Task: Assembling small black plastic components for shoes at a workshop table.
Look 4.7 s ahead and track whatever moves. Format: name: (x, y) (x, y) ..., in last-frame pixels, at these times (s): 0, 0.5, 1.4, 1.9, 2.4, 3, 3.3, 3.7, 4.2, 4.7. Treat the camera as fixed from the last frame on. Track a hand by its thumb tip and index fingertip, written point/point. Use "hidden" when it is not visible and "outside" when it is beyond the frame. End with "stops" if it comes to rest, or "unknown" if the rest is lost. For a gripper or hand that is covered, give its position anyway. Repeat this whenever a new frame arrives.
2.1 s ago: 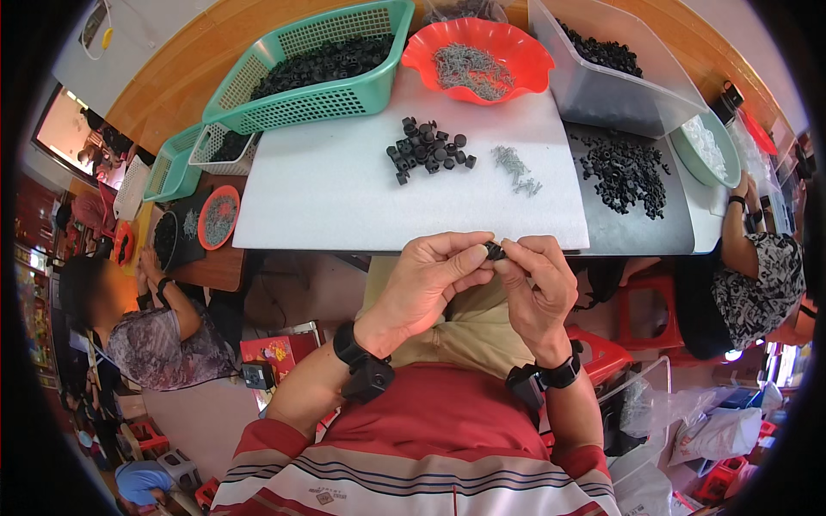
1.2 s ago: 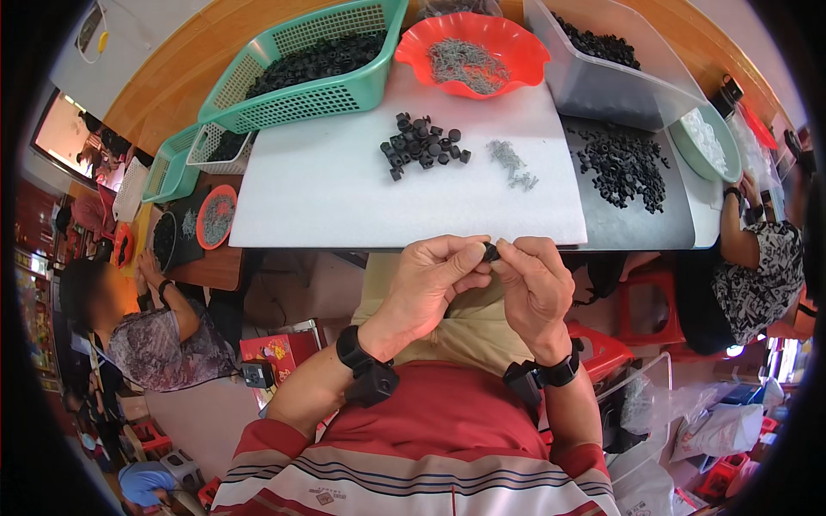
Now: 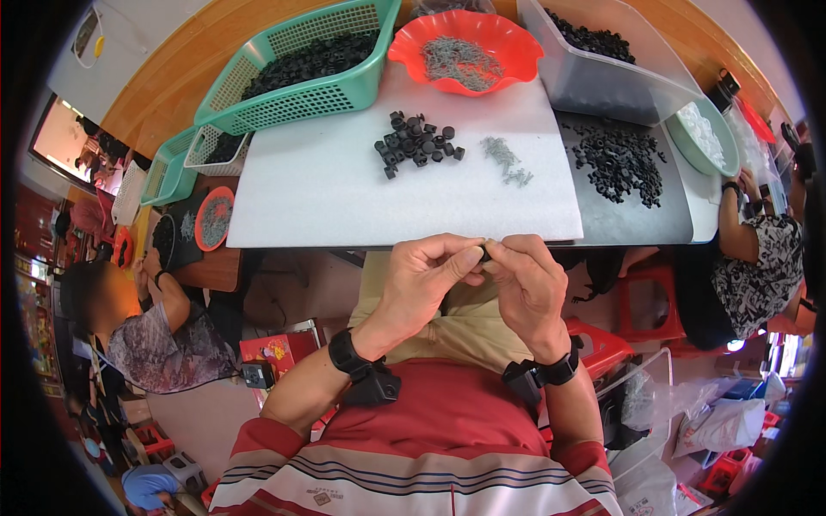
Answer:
black plastic cap assembly: (484, 254) (479, 266) (470, 287) hidden hidden hidden hidden hidden hidden hidden
round black plastic cap: (390, 173) (390, 173) (390, 173) (390, 173) (390, 173) (390, 173) (390, 173) (392, 173) (414, 201) (436, 230)
left hand: (475, 256)/(486, 247) (478, 262)/(488, 253) (460, 283)/(458, 265) (456, 281)/(456, 267) (447, 270)/(446, 257) (316, 87)/(307, 67) (375, 163)/(371, 143) (396, 187)/(390, 167) (413, 214)/(407, 192) (432, 247)/(424, 223)
right hand: (489, 259)/(491, 245) (483, 266)/(492, 256) (458, 296)/(456, 276) (453, 293)/(456, 274) (448, 300)/(449, 261) (454, 294)/(453, 276) (460, 288)/(460, 273) (459, 292)/(457, 278) (465, 256)/(462, 225) (444, 241)/(441, 226)

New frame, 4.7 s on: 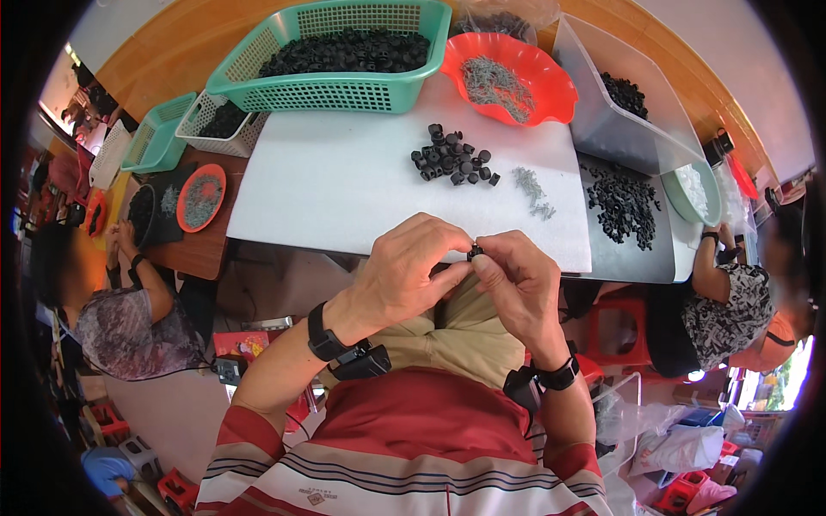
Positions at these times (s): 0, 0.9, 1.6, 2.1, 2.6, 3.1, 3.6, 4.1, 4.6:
round black plastic cap: (475, 252) (467, 273) (464, 288) (467, 277) (472, 276) (464, 259) (456, 241) (458, 232) (459, 224)
small black plastic insert: hidden hidden hidden hidden hidden hidden (492, 280) (508, 257) (507, 258)
left hand: (465, 266)/(467, 244) (461, 285)/(462, 267) (454, 298)/(464, 282) (465, 288)/(468, 271) (473, 285)/(475, 276) (471, 294)/(474, 289) (451, 255)/(455, 237) (461, 236)/(465, 224) (476, 257)/(474, 238)
right hand: (477, 262)/(476, 248) (474, 275)/(471, 270) (475, 297)/(475, 281) (480, 284)/(476, 268) (480, 286)/(481, 273) (484, 302)/(482, 294) (498, 291)/(499, 279) (510, 269)/(512, 258) (510, 269)/(512, 257)

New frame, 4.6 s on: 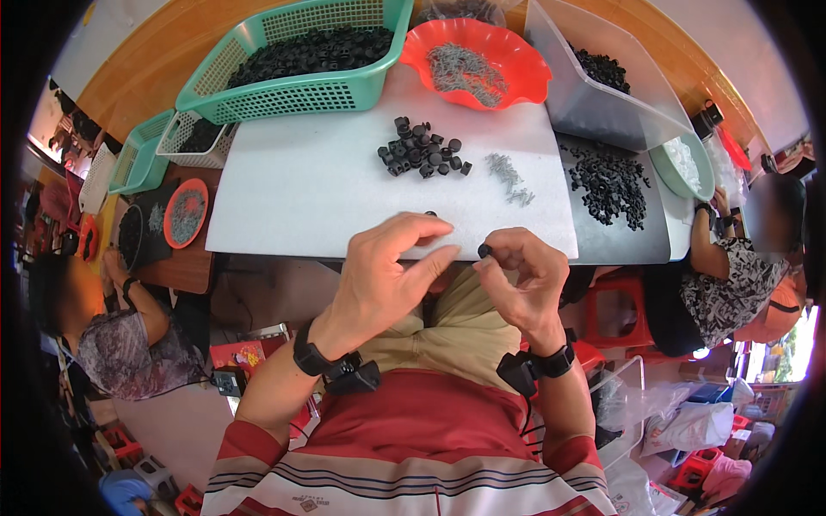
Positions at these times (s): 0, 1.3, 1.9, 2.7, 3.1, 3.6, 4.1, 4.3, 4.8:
small black plastic insert: (485, 250) (472, 283) (479, 292) (482, 296) (476, 291) hidden hidden hidden hidden
small metal spring: hidden hidden hidden hidden (536, 202) (534, 209) (527, 220) stops
left hand: (449, 251)/(446, 232) (473, 297)/(476, 276) (482, 305)/(483, 284) (483, 309)/(484, 288) (480, 305)/(481, 285) (485, 291)/(488, 275) (524, 238)/(522, 229) (527, 231)/(529, 229) (525, 231)/(530, 235)
right hand: (489, 262)/(490, 249) (535, 202)/(534, 200) (534, 201)/(531, 187) (533, 205)/(533, 195) (541, 209)/(541, 190) (541, 211)/(543, 200) (536, 219)/(540, 207) (535, 225)/(539, 210) (540, 228)/(544, 210)

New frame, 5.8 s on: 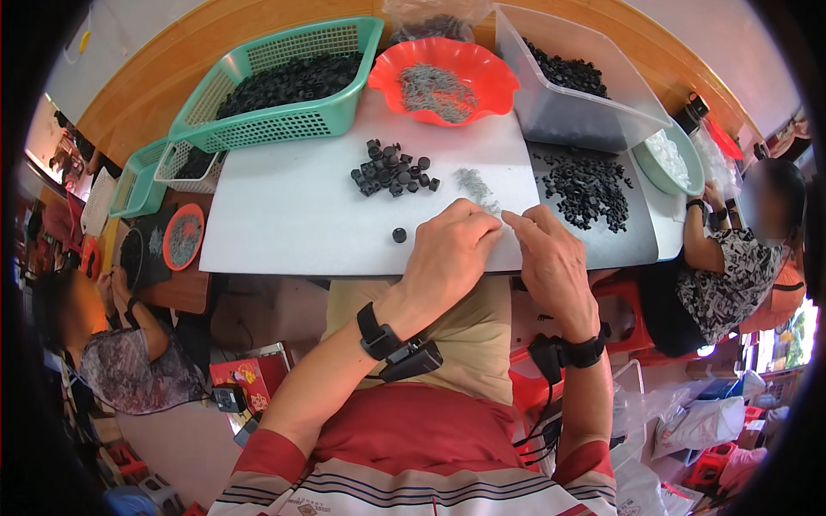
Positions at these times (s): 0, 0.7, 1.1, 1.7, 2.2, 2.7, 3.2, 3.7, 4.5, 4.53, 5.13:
round black plastic cap: (399, 235) (399, 235) (399, 235) (399, 235) (399, 235) (399, 235) (399, 235) (399, 235) (401, 236) (401, 235) (421, 248)
small black plastic insert: hidden (496, 258) (495, 267) hidden hidden (483, 277) (477, 273) (474, 272) (491, 271) (492, 270) (470, 268)
small metal spring: hidden (504, 251) (501, 260) hidden hidden (483, 270) (476, 264) (474, 263) (482, 266) (482, 266) (461, 265)
left hand: (492, 236)/(492, 223) (496, 268)/(498, 250) (497, 278)/(498, 261) (493, 293)/(496, 281) (485, 291)/(487, 282) (467, 276)/(480, 260) (459, 269)/(474, 260) (456, 270)/(469, 263) (402, 245)/(394, 223) (403, 245)/(395, 223) (420, 262)/(419, 240)
right hand: (528, 241)/(513, 223) (510, 260)/(509, 249) (509, 270)/(509, 260) (503, 298)/(492, 278) (488, 299)/(481, 273) (480, 292)/(483, 264) (477, 282)/(483, 265) (473, 282)/(477, 266) (487, 277)/(495, 261) (487, 277)/(494, 262) (468, 276)/(470, 260)

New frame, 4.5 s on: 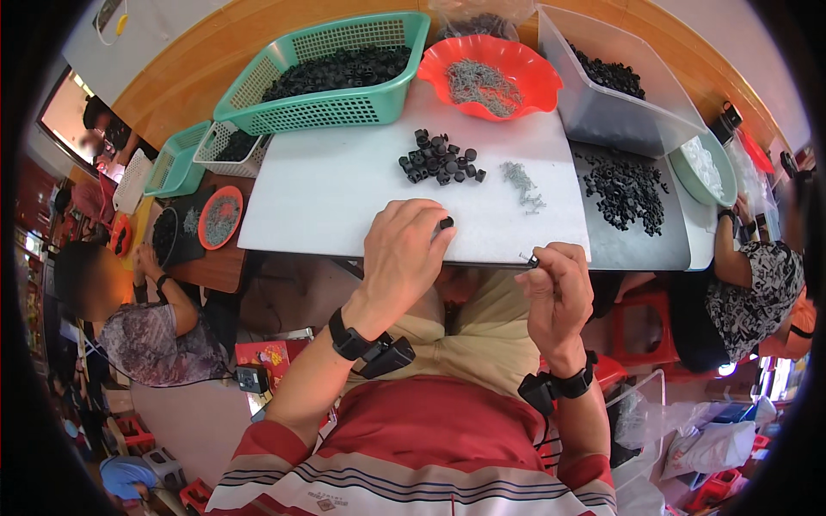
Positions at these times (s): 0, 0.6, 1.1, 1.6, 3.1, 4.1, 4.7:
round black plastic cap: (445, 223) (466, 236) (477, 249) (463, 247) (473, 261) (482, 263) (487, 268)
small black plastic insert: (533, 262) (513, 257) (495, 246) (485, 250) (481, 263) (488, 267) hidden
small metal spring: (524, 257) (504, 254) (488, 248) (478, 253) hidden hidden hidden
left hand: (447, 233)/(440, 211) (464, 249)/(464, 228) (470, 255)/(480, 237) (448, 249)/(461, 235) (458, 261)/(470, 247) (471, 261)/(482, 248) (475, 272)/(486, 257)
right hand: (528, 268)/(536, 253) (510, 265)/(514, 249) (489, 254)/(494, 238) (486, 257)/(489, 241) (481, 269)/(483, 256) (489, 274)/(492, 261) (497, 276)/(498, 264)

